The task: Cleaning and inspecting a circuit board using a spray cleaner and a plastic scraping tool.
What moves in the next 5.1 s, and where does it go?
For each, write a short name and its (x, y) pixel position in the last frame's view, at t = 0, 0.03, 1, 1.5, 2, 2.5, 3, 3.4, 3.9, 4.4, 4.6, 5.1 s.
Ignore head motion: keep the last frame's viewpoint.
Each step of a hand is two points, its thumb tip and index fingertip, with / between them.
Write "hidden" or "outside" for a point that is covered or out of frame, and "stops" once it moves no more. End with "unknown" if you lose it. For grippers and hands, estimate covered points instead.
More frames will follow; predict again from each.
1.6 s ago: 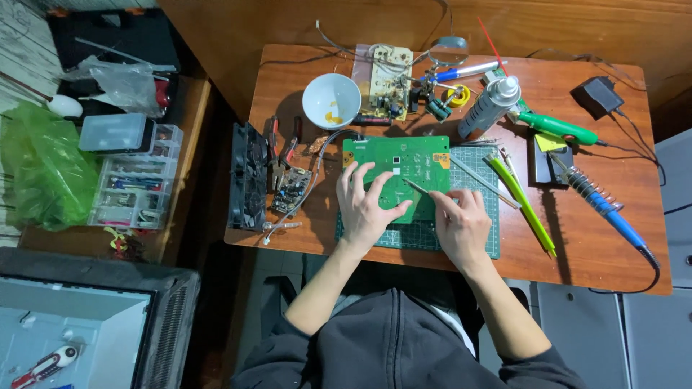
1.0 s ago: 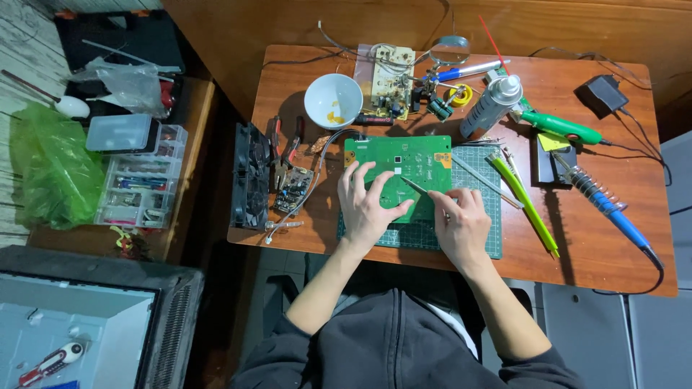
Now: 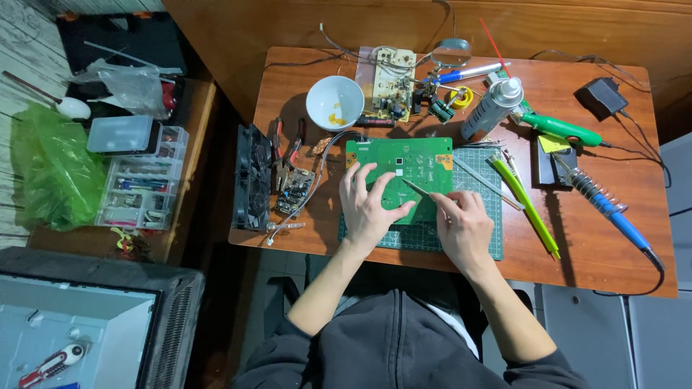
red-handled metal scraping tool: (438, 200) (438, 200) (440, 200) (442, 200) (444, 203) (441, 201) (438, 202) (441, 202) (440, 200) (458, 207) (468, 208) (479, 202)
left hand: (411, 203)/(392, 178) (411, 202)/(392, 178) (411, 202)/(392, 177) (411, 202)/(392, 177) (411, 202)/(392, 179) (411, 202)/(392, 179) (411, 202)/(392, 179) (411, 202)/(392, 179) (411, 201)/(394, 178) (415, 200)/(409, 183) stops
right hand: (443, 203)/(433, 197) (444, 204)/(433, 197) (446, 202)/(435, 196) (449, 201)/(437, 194) (449, 201)/(439, 199) (447, 199)/(437, 196) (443, 201)/(435, 199) (446, 202)/(436, 198) (447, 200)/(437, 198) (456, 204)/(454, 198) (464, 203)/(463, 198) (480, 210)/(473, 195)

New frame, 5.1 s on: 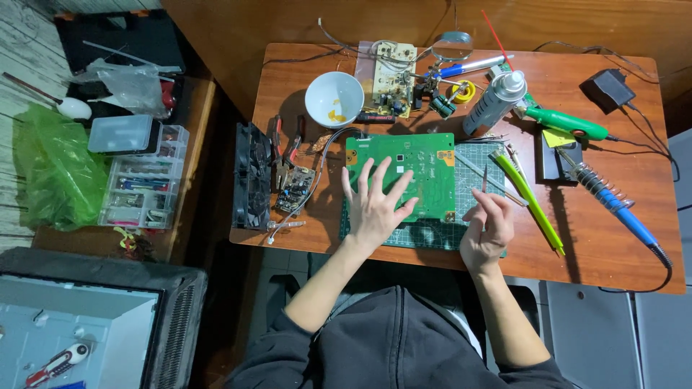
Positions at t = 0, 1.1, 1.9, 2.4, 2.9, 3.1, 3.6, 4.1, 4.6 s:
red-handled metal scraping tool: (482, 199) (473, 216) (474, 207) (462, 207) (459, 213) (465, 212) (471, 211) (464, 214) (455, 214)
left hand: (417, 198)/(408, 175) (414, 197)/(414, 183) (410, 182)/(409, 174) (412, 169)/(414, 148) (415, 173)/(408, 144) (418, 176)/(408, 143) (417, 173)/(408, 139) (417, 173)/(408, 139) (413, 168)/(404, 140)
right hand: (484, 207)/(476, 192) (486, 209)/(479, 192) (463, 179)/(442, 186) (449, 188)/(439, 193) (446, 191)/(444, 198) (452, 188)/(449, 201) (458, 184)/(452, 203) (448, 189)/(447, 208) (441, 191)/(442, 207)

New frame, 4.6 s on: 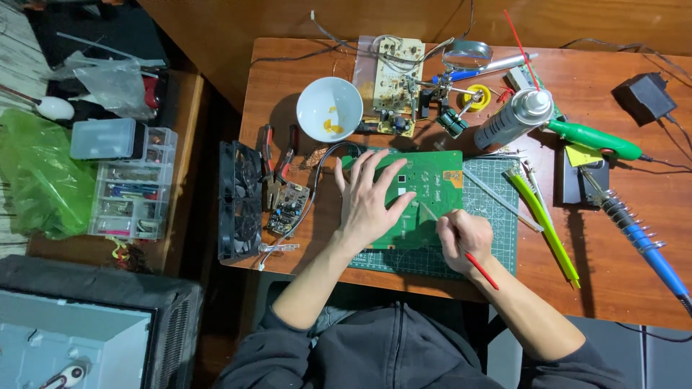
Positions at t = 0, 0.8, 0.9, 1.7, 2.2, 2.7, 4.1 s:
left hand: (413, 193)/(404, 162) (413, 194)/(404, 163) (413, 194)/(404, 164) (414, 195)/(403, 165) (402, 185)/(403, 165) (417, 197)/(404, 165) (411, 196)/(407, 170)

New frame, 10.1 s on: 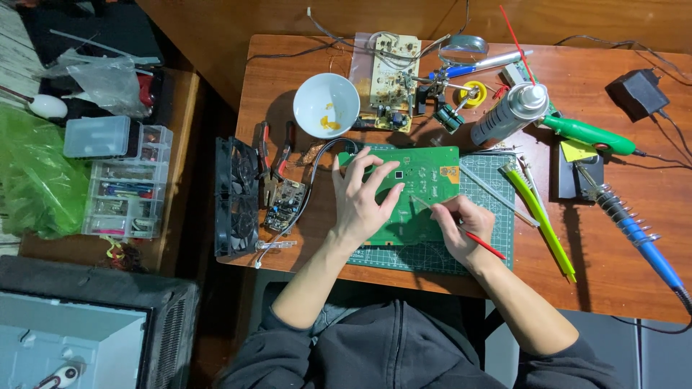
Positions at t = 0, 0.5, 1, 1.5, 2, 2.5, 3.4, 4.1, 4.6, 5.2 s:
red-handled metal scraping tool: (460, 227) (460, 227) (458, 231) (471, 227) (472, 226) (473, 228) (473, 240) (455, 253) stops
left hand: (402, 184)/(397, 166) (401, 185)/(398, 166) (400, 183)/(397, 166) (418, 197)/(401, 159) (397, 185)/(399, 161) (408, 190)/(400, 160) (429, 215)/(411, 162) (417, 192)/(406, 162) (417, 195)/(405, 160) (422, 219)/(408, 165)
right hand: (432, 203)/(435, 215) (434, 202)/(437, 215) (427, 207)/(433, 214) (469, 200)/(451, 211) (468, 201)/(450, 210) (467, 202)/(448, 210) (473, 212)/(463, 201) (521, 193)/(531, 186) (520, 185)/(528, 184) (525, 186)/(544, 192)

